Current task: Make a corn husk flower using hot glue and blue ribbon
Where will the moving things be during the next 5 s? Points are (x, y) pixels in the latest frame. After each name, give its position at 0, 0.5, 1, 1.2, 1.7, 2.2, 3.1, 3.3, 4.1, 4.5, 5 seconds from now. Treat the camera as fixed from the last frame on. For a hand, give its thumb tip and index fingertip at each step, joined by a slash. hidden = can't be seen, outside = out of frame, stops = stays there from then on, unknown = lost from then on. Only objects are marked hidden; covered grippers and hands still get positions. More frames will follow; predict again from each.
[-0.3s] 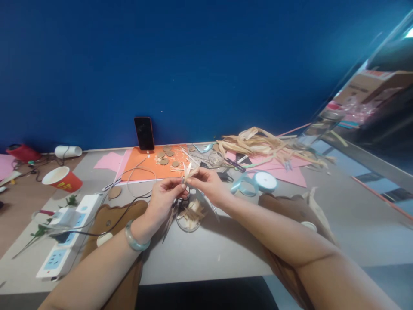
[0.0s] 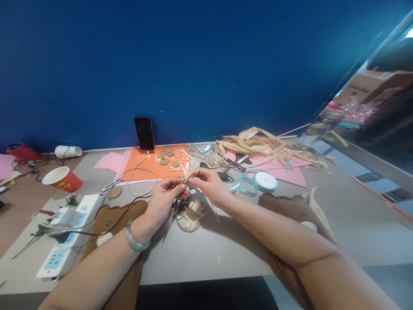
corn husk flower: (187, 174) (188, 173) (189, 172) (189, 172) (187, 173) (189, 174) (190, 174) (189, 173) (175, 167) (170, 162) (169, 162)
black hot glue gun: (221, 175) (221, 175) (221, 175) (221, 175) (221, 175) (221, 175) (221, 175) (221, 175) (208, 173) (204, 166) (210, 150)
light blue ribbon strip: (197, 196) (198, 196) (199, 196) (199, 196) (196, 197) (196, 197) (197, 197) (197, 197) (188, 192) (183, 184) (186, 175)
left hand: (188, 184)/(184, 181) (187, 184)/(186, 181) (185, 183)/(185, 180) (186, 182)/(186, 182) (184, 180)/(183, 180) (186, 183)/(184, 181) (187, 183)/(187, 185) (186, 182)/(185, 186) (174, 173)/(173, 173) (170, 169)/(169, 169) (168, 168)/(168, 170)
right hand: (188, 180)/(190, 181) (188, 180)/(189, 180) (188, 179)/(190, 179) (187, 179)/(189, 179) (184, 183)/(187, 178) (186, 181)/(187, 181) (186, 180)/(188, 181) (184, 180)/(187, 182) (216, 176)/(214, 170) (216, 171)/(210, 162) (216, 158)/(211, 148)

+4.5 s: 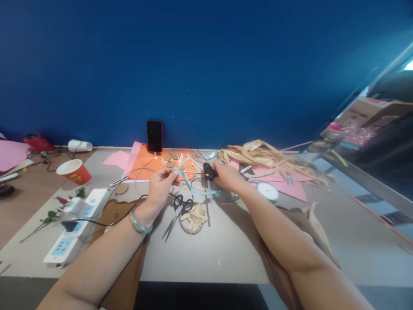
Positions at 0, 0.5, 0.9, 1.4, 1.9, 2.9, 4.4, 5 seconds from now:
black hot glue gun: (209, 171) (217, 156) (242, 138) (226, 148) (199, 171) (198, 173) (197, 175) (196, 176)
light blue ribbon strip: (190, 186) (194, 178) (193, 180) (190, 195) stops
right hand: (220, 177)/(215, 168) (222, 165)/(218, 155) (248, 149)/(251, 133) (220, 158)/(218, 159) (198, 178)/(200, 184) (198, 182)/(197, 179) (198, 183)/(203, 185) (198, 184)/(203, 187)

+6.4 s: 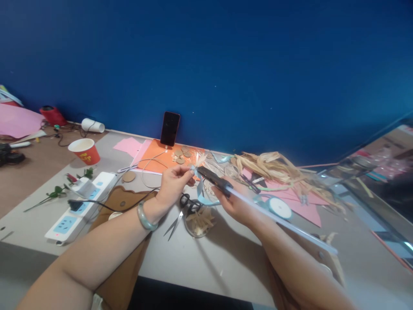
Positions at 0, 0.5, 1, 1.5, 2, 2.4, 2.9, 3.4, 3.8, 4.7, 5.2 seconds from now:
corn husk flower: (199, 161) (198, 161) (197, 161) (196, 160) (196, 161) (200, 162) (207, 169) (211, 174) (210, 174) (215, 179) (215, 177)
black hot glue gun: (215, 179) (214, 180) (213, 181) (220, 177) (235, 165) (231, 166) (248, 172) stops
light blue ribbon strip: (201, 196) (201, 193) (201, 194) (202, 194) (208, 196) (211, 198) (213, 201) (215, 200) (219, 204) (221, 206) (216, 203)
left hand: (196, 171)/(194, 171) (195, 170)/(194, 171) (196, 170)/(194, 170) (194, 169)/(192, 169) (194, 170)/(191, 168) (197, 173)/(194, 172) (206, 180)/(203, 181) (208, 182)/(204, 180) (207, 182)/(203, 179) (200, 198)/(209, 191) (201, 195)/(208, 186)
right hand: (214, 188)/(217, 190) (216, 189)/(216, 189) (216, 190)/(216, 189) (220, 185)/(220, 184) (241, 175)/(241, 166) (232, 176)/(237, 165) (209, 183)/(206, 178) (211, 183)/(210, 183) (209, 182)/(205, 182) (211, 183)/(213, 191) (214, 180)/(214, 189)

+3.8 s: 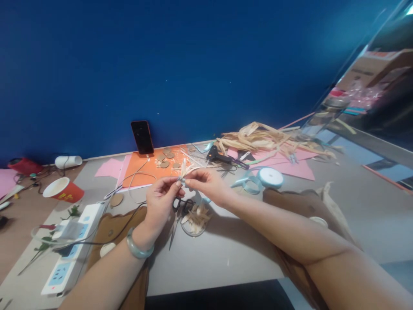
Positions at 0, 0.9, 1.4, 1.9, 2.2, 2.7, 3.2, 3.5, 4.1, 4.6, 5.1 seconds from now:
left hand: (182, 181)/(179, 180) (183, 199)/(188, 189) (183, 196)/(185, 185) (186, 185)/(183, 184) (186, 185)/(184, 183) (182, 188)/(182, 185) (183, 189)/(182, 187) (184, 189)/(184, 187) (183, 189)/(183, 186) stops
right hand: (183, 182)/(182, 182) (184, 182)/(190, 189) (186, 178)/(192, 186) (185, 181)/(189, 187) (185, 184)/(187, 188) (188, 185)/(187, 189) (187, 186)/(185, 189) (187, 187)/(188, 189) stops

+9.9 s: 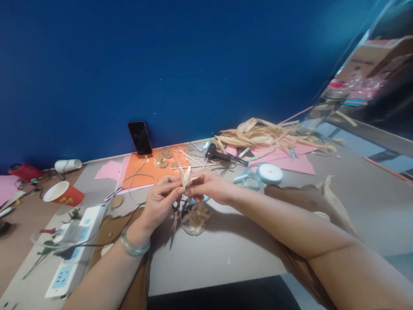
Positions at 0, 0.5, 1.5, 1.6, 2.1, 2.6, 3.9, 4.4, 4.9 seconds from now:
left hand: (184, 189)/(186, 196) (182, 185)/(182, 190) (181, 185)/(181, 185) (180, 186)/(183, 184) (185, 186)/(190, 195) (184, 187)/(185, 192) (185, 190)/(183, 196) (185, 191)/(181, 193) (183, 188)/(182, 188)

